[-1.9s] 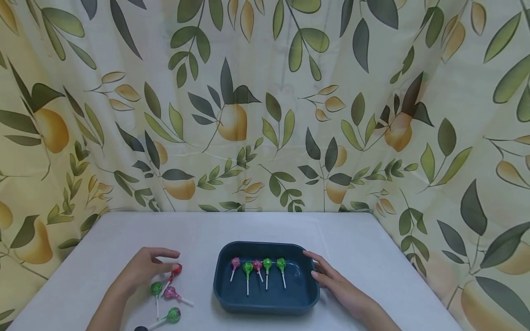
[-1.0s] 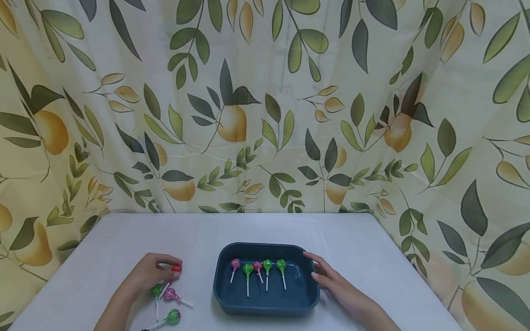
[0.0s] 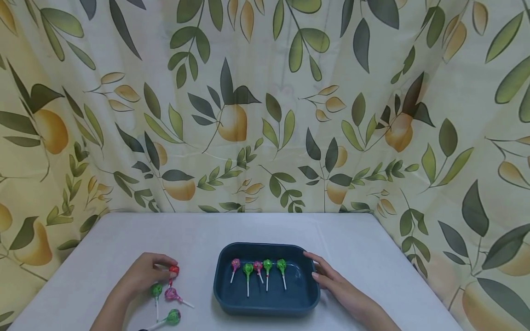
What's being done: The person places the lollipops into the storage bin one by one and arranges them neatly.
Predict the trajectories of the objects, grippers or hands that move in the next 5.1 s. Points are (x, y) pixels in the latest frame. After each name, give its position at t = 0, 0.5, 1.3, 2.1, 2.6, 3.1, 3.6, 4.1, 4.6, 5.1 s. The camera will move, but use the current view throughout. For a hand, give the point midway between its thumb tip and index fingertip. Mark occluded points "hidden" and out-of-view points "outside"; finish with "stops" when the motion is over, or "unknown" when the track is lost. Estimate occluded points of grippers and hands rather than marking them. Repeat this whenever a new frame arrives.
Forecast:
red lollipop: (173, 274) (168, 269) (170, 263) (182, 256) (196, 250) (210, 247) (227, 248) (240, 250) (257, 254) (269, 257)
left hand: (186, 269) (182, 265) (183, 259) (196, 251) (209, 244) (223, 241) (240, 242) (254, 244) (270, 249) (282, 252)

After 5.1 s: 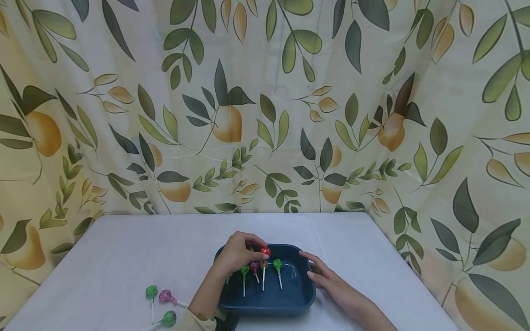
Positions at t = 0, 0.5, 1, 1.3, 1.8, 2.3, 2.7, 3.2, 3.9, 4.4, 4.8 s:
red lollipop: (265, 257) (278, 260) (288, 264) (290, 265) (292, 269) stops
left hand: (278, 251) (290, 255) (301, 258) (302, 258) (304, 261) (301, 261) (300, 260) (300, 259) (302, 257) (294, 259) (285, 258)

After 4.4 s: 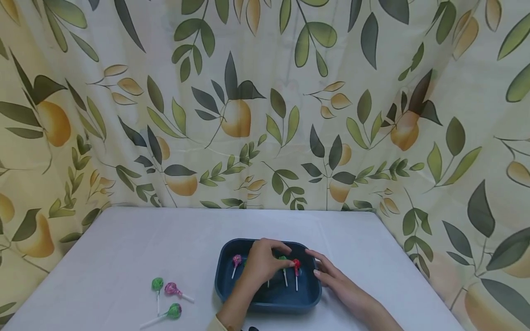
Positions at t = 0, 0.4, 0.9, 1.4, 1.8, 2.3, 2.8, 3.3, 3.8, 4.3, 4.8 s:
left hand: (301, 257) (292, 256) (283, 263) (262, 263) (240, 263) (210, 270) (184, 276) (172, 278) (171, 281) stops

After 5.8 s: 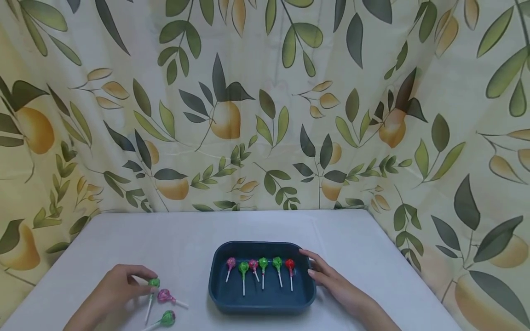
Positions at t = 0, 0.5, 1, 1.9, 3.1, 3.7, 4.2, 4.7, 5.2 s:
green lollipop: (153, 287) (155, 273) (172, 266) (205, 265) (232, 272) (236, 273) (237, 277) stops
left hand: (167, 282) (168, 269) (186, 263) (219, 261) (245, 267) (250, 271) stops

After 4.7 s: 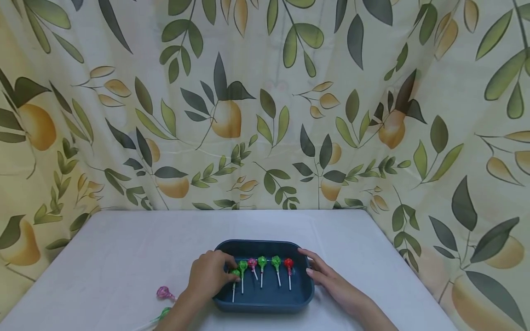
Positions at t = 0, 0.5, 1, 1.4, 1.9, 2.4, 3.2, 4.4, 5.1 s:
left hand: (248, 274) (248, 273) (249, 272) (249, 272) (247, 271) (237, 267) (193, 271) (178, 282) (184, 291)

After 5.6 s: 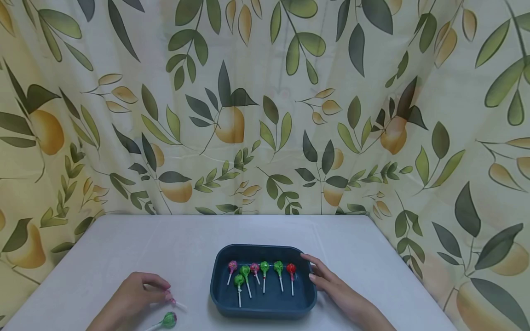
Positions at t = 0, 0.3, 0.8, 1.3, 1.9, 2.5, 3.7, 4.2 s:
pink lollipop: (170, 298) (170, 298) (170, 298) (171, 297) (172, 295) (172, 289) (198, 270) (210, 268)
left hand: (181, 291) (180, 292) (180, 293) (182, 293) (182, 289) (184, 285) (209, 265) (221, 264)

